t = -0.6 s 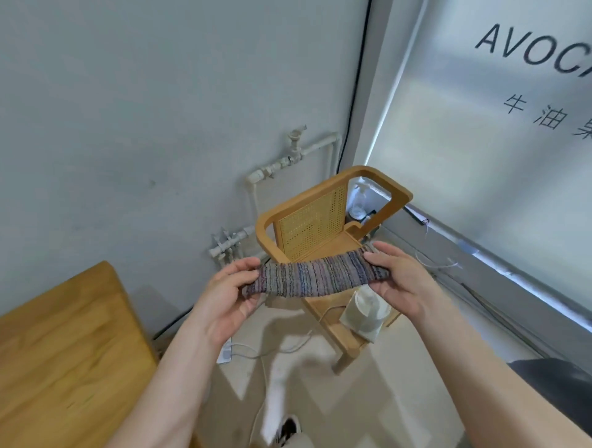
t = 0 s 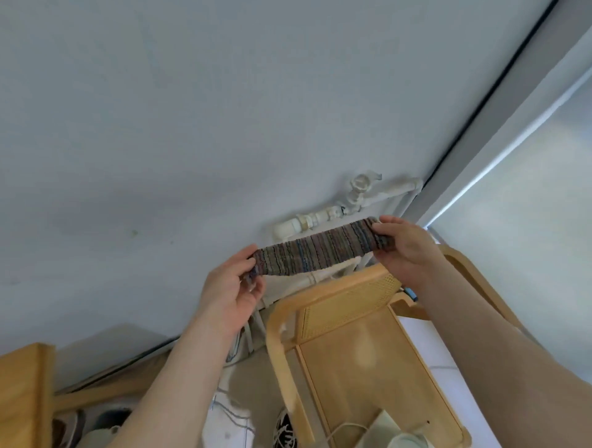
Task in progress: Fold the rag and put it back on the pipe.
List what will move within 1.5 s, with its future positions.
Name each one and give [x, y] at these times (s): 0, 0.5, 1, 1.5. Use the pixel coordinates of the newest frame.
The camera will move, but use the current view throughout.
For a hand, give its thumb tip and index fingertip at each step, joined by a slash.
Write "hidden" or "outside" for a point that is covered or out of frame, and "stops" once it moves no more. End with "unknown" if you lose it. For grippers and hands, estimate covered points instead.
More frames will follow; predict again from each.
striped woven rag: [317, 251] [305, 205] [304, 218] [301, 218]
left hand: [256, 265]/[261, 249] [266, 220]/[267, 209] [267, 244]/[272, 234] [290, 234]/[287, 214]
right hand: [371, 230]/[377, 221] [342, 193]/[345, 180] [345, 218]/[343, 207] [313, 223]/[309, 206]

